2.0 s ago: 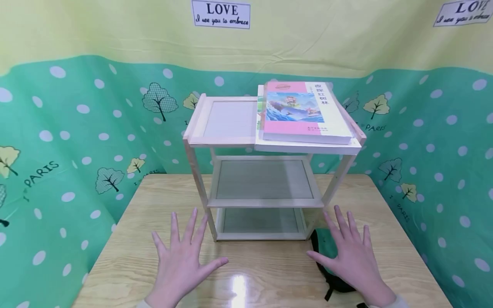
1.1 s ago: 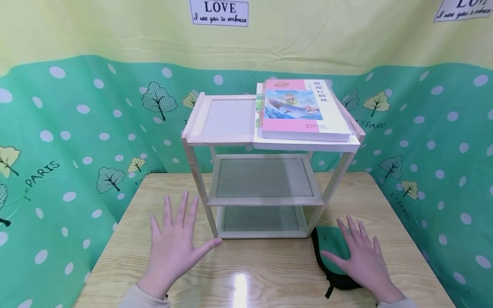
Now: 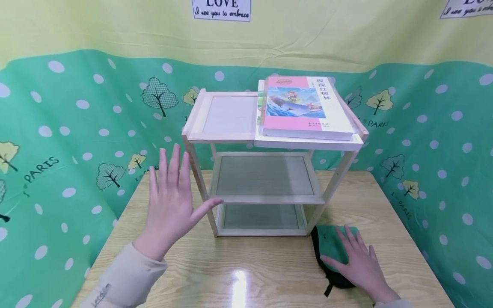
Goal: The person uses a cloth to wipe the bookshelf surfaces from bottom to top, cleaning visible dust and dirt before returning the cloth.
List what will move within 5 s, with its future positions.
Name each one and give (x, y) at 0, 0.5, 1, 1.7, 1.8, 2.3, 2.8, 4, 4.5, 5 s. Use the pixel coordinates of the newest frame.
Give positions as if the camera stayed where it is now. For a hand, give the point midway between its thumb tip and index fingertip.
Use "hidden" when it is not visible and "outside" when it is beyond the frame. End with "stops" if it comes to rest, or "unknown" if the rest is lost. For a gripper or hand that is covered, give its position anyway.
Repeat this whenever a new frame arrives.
left hand: (198, 179) (200, 159) (200, 142) (202, 130) (203, 132) (203, 137) stops

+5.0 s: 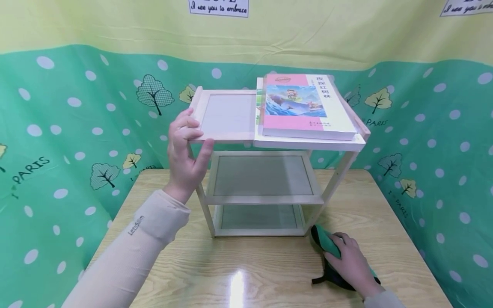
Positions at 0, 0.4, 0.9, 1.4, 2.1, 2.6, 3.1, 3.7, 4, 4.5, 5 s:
green cloth with black trim: (340, 258) (341, 261) (323, 261) (305, 257) (296, 246) (294, 238) (290, 232) (288, 228) (287, 227) (285, 227) (282, 229)
right hand: (325, 246) (326, 249) (309, 249) (293, 247) (285, 236) (282, 230) (276, 226) (273, 221) (271, 221) (267, 223) (261, 226)

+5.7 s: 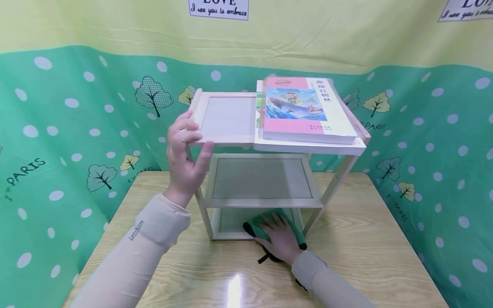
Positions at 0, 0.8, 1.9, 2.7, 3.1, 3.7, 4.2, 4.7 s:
green cloth with black trim: (276, 234) (266, 233) (256, 233) (250, 233) (244, 233) (241, 233) (239, 231) (238, 229)
right hand: (253, 233) (244, 232) (236, 236) (240, 235) (227, 239) (225, 233) (221, 230) (220, 227)

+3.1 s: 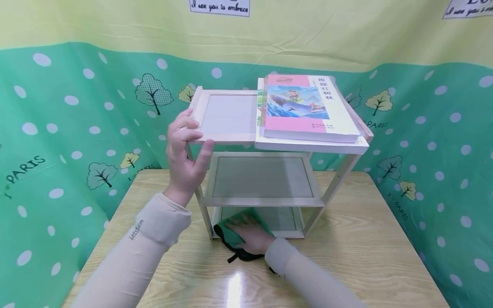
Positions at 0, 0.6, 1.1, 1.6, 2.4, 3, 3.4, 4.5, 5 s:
right hand: (227, 237) (225, 231) (221, 228) (221, 226) (221, 230) unknown

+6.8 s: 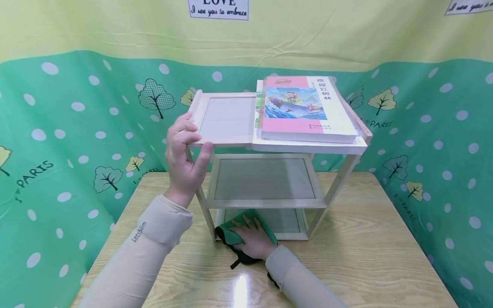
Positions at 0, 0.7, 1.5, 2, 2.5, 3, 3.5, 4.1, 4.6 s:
green cloth with black trim: (246, 234) (252, 235) (262, 235) (276, 235) (281, 234) stops
right hand: (228, 240) (233, 240) (245, 239) (259, 236) (266, 235) stops

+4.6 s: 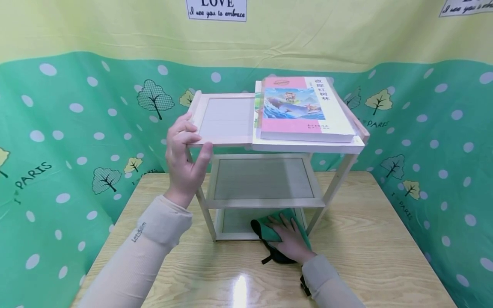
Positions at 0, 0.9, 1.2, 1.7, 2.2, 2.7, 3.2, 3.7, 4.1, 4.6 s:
green cloth with black trim: (281, 234) (279, 235) (278, 235) (278, 235) (277, 235) (274, 235) (271, 235) (269, 235) (266, 235) (264, 235)

